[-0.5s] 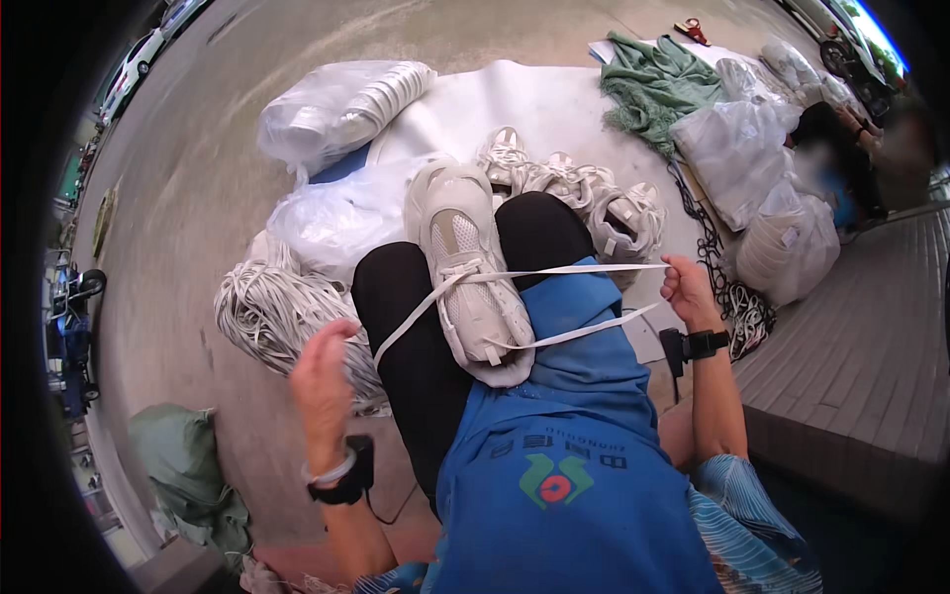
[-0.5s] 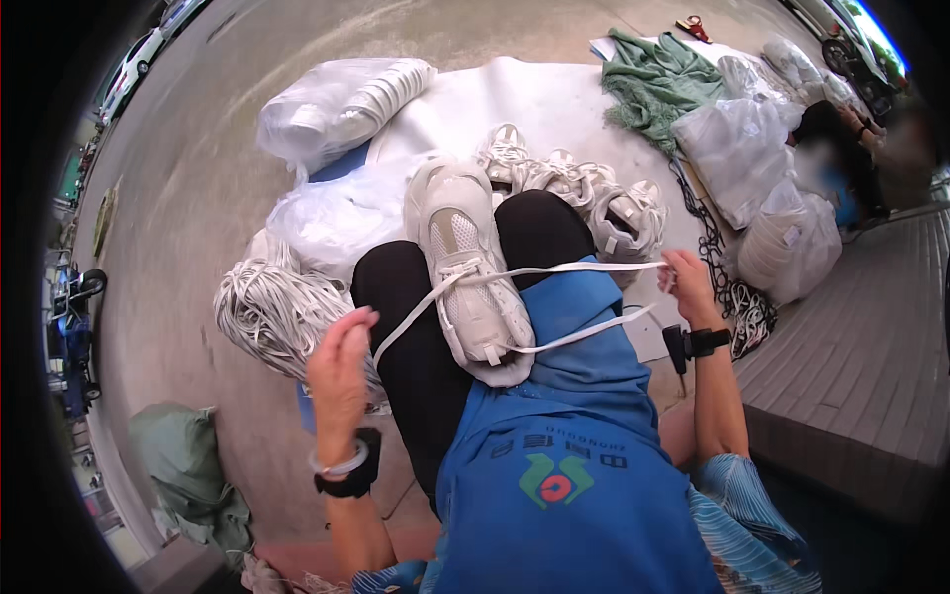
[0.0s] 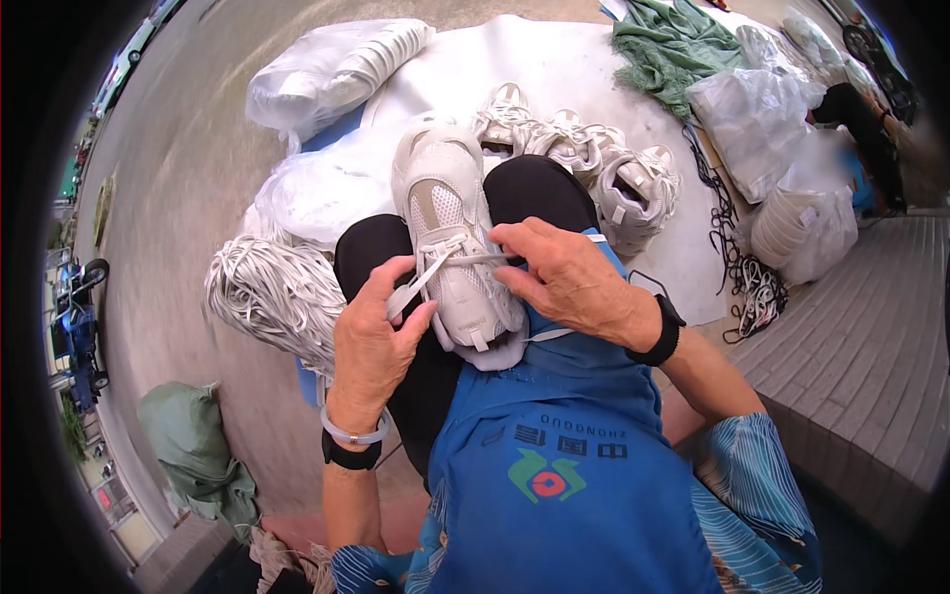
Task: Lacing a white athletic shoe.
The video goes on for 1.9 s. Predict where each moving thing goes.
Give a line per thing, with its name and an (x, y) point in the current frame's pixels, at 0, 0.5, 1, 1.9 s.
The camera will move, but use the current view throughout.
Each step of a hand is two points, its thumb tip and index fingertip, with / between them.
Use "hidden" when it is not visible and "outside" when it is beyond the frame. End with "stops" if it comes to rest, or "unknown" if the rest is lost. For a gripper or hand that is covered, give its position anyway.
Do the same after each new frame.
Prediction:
left hand: (427, 303)/(410, 266) (390, 288)/(381, 305) (347, 321)/(343, 296) (406, 284)/(405, 276)
right hand: (505, 276)/(502, 243) (536, 243)/(534, 237) (555, 349)/(554, 337) (554, 298)/(551, 288)

